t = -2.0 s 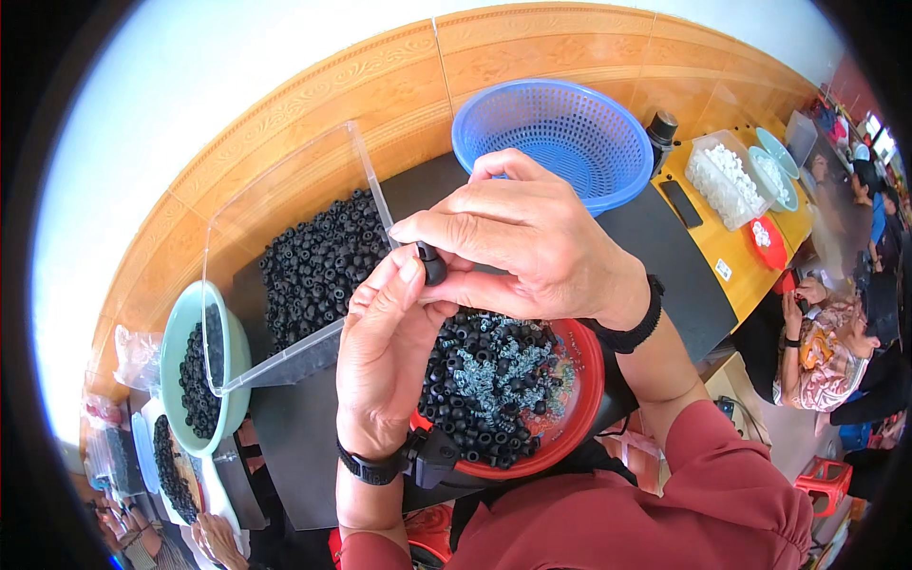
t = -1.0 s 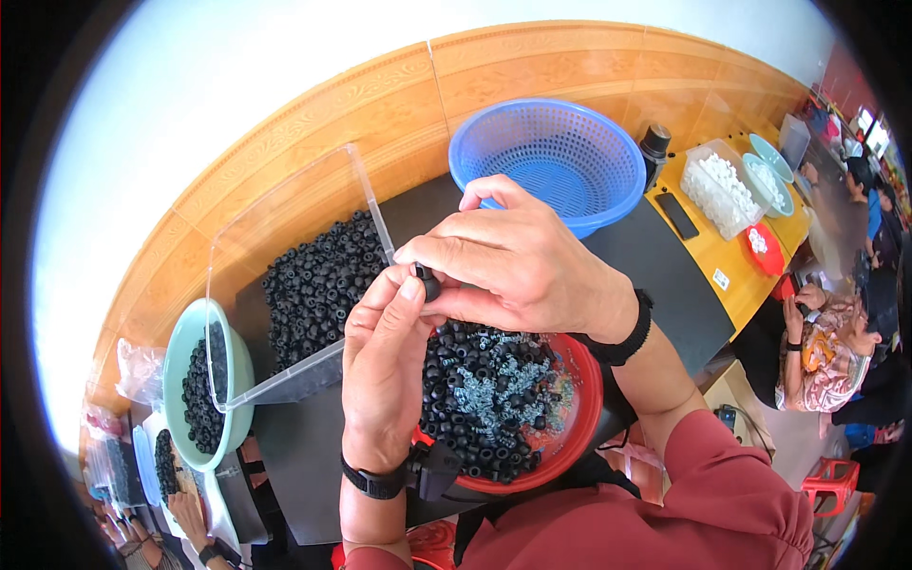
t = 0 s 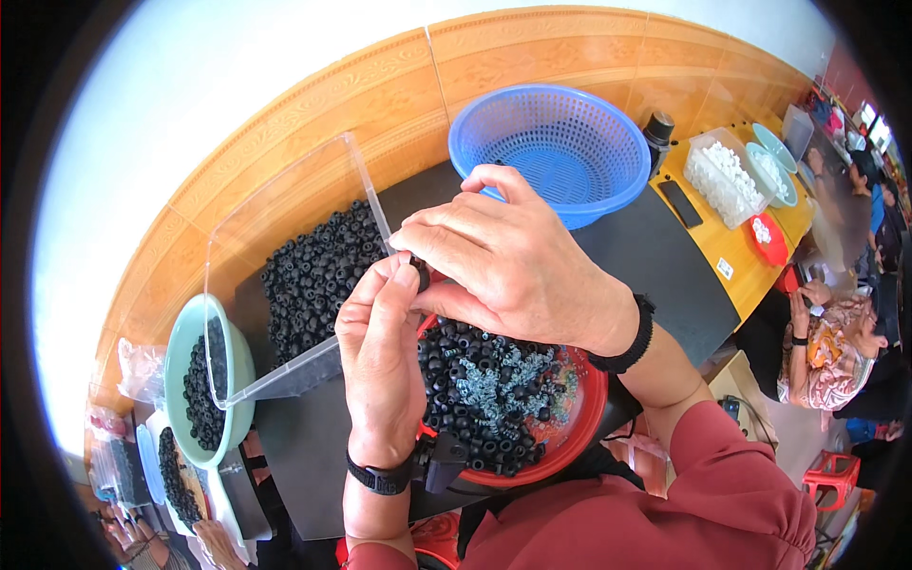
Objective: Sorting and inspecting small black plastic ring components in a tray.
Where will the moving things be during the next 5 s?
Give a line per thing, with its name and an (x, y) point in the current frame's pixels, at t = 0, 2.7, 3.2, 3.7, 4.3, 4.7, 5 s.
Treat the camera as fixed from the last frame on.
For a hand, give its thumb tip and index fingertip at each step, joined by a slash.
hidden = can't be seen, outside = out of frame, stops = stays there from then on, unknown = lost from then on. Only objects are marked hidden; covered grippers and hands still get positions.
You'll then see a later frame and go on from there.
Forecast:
black plastic ring cap: (419, 274) hidden hidden hidden (404, 284) (402, 286) (422, 289)
left hand: (394, 272)/(425, 259) (487, 257)/(500, 237) (414, 275)/(442, 244) (356, 272)/(400, 237) (413, 296)/(395, 281) (415, 287)/(403, 273) (399, 287)/(430, 278)

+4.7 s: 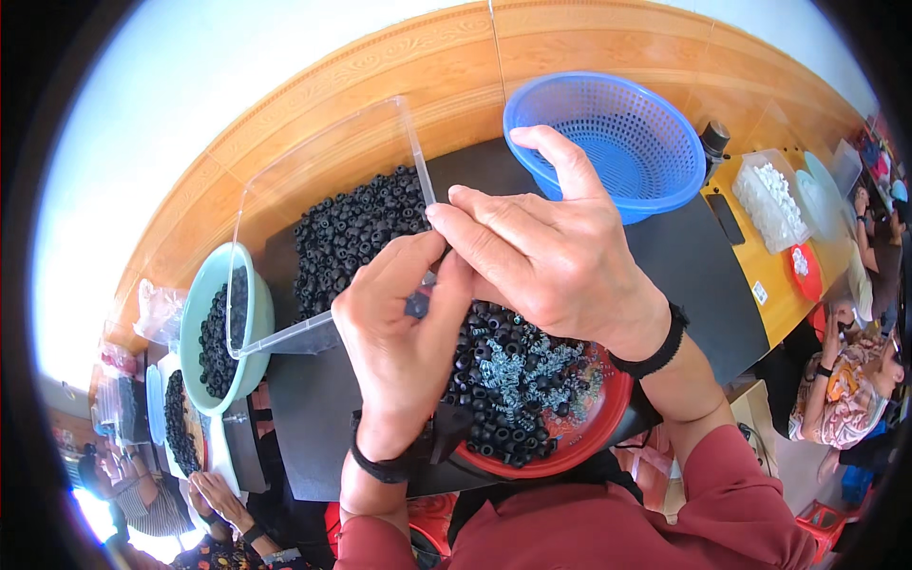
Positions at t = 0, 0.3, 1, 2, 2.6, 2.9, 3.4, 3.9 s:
black plastic ring cap: (440, 256) (462, 262) (471, 253) (481, 251) (480, 249) (478, 243) (476, 253) (474, 252)
left hand: (454, 259)/(444, 244) (438, 257)/(472, 252) (454, 247)/(480, 229) (462, 249)/(488, 242) (464, 243)/(493, 237) (455, 237)/(487, 229) (460, 248)/(484, 235) (463, 251)/(487, 241)
right hand: (465, 262)/(451, 209) (456, 291)/(442, 224) (471, 280)/(453, 219) (477, 281)/(458, 222) (477, 276)/(463, 223) (474, 272)/(464, 215) (466, 279)/(448, 214) (464, 274)/(483, 241)

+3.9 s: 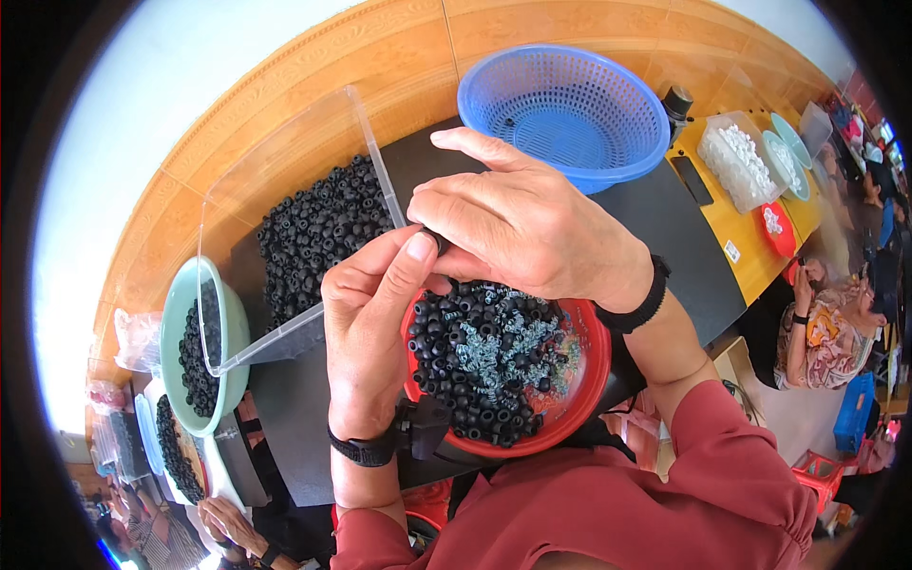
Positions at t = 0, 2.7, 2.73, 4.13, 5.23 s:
left hand: (424, 241)/(448, 227) (579, 532)/(567, 506) (588, 528)/(586, 501) (496, 410)/(496, 437) (484, 404)/(481, 428)
right hand: (427, 264)/(442, 229) (553, 417)/(556, 413) (555, 418)/(558, 416) (568, 459)/(583, 440) (558, 458)/(569, 438)

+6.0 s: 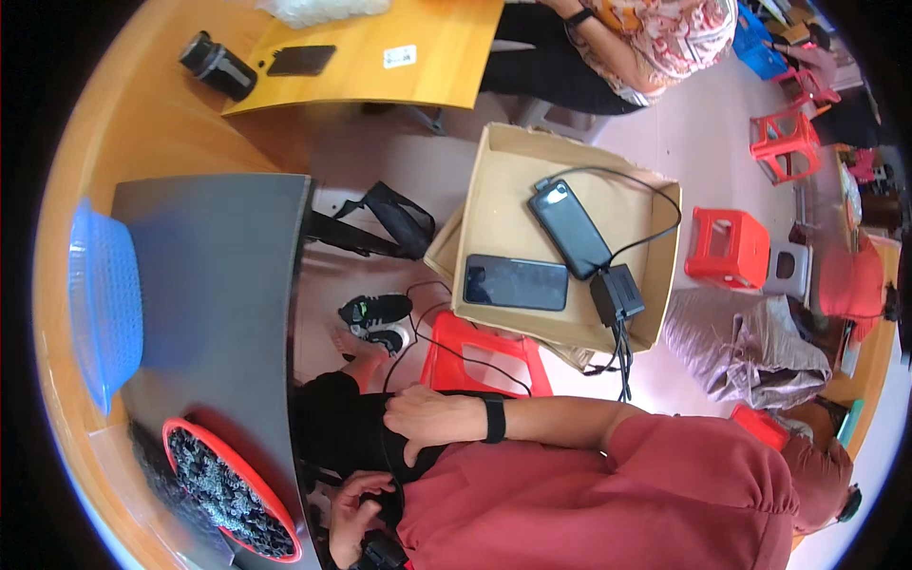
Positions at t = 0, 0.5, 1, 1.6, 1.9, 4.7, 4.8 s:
left hand: (381, 502)/(387, 478) outside unknown
right hand: (414, 462)/(409, 424) outside unknown

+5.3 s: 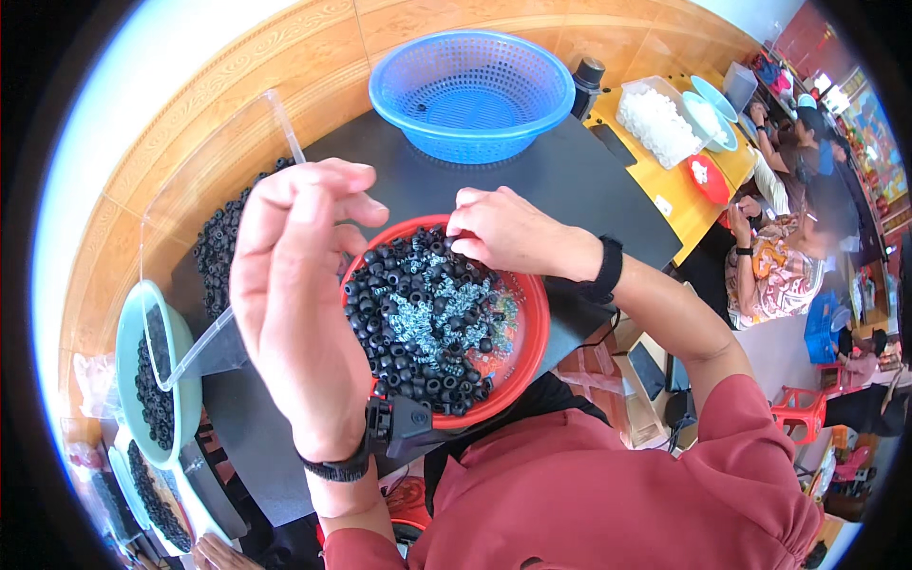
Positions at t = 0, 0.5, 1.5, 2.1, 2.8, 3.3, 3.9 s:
black plastic ring cap: hidden (458, 217) (405, 181) (422, 207) (459, 218) hidden hidden
left hand: (302, 193)/(341, 177) (467, 230)/(470, 196) (388, 185)/(396, 156) (414, 202)/(418, 184) (465, 221)/(475, 195) (494, 229)/(496, 227) (521, 223)/(510, 222)
right hand: (462, 244)/(460, 240) (480, 210)/(459, 228) (473, 276)/(477, 274) (477, 251)/(473, 248) (504, 198)/(477, 204) (539, 186)/(514, 162) (565, 167)/(544, 136)

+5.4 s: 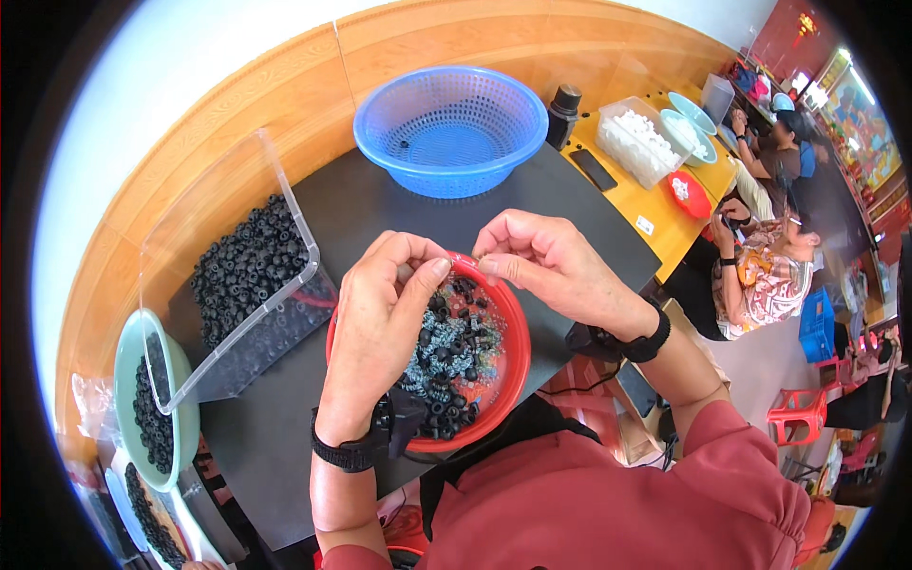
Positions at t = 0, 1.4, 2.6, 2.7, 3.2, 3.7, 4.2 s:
black plastic ring cap: hidden (452, 262) (414, 241) (414, 238) (456, 263) (473, 258) (477, 275)
left hand: (444, 264)/(441, 264) (443, 262)/(443, 226) (381, 234)/(413, 208) (382, 230)/(412, 206) (444, 249)/(454, 237) (472, 259)/(470, 242) (464, 258)/(483, 246)
right hand: (488, 260)/(482, 258) (477, 262)/(472, 254) (489, 301)/(491, 297) (489, 303)/(491, 299) (505, 270)/(502, 253) (503, 265)/(496, 245) (500, 260)/(492, 241)

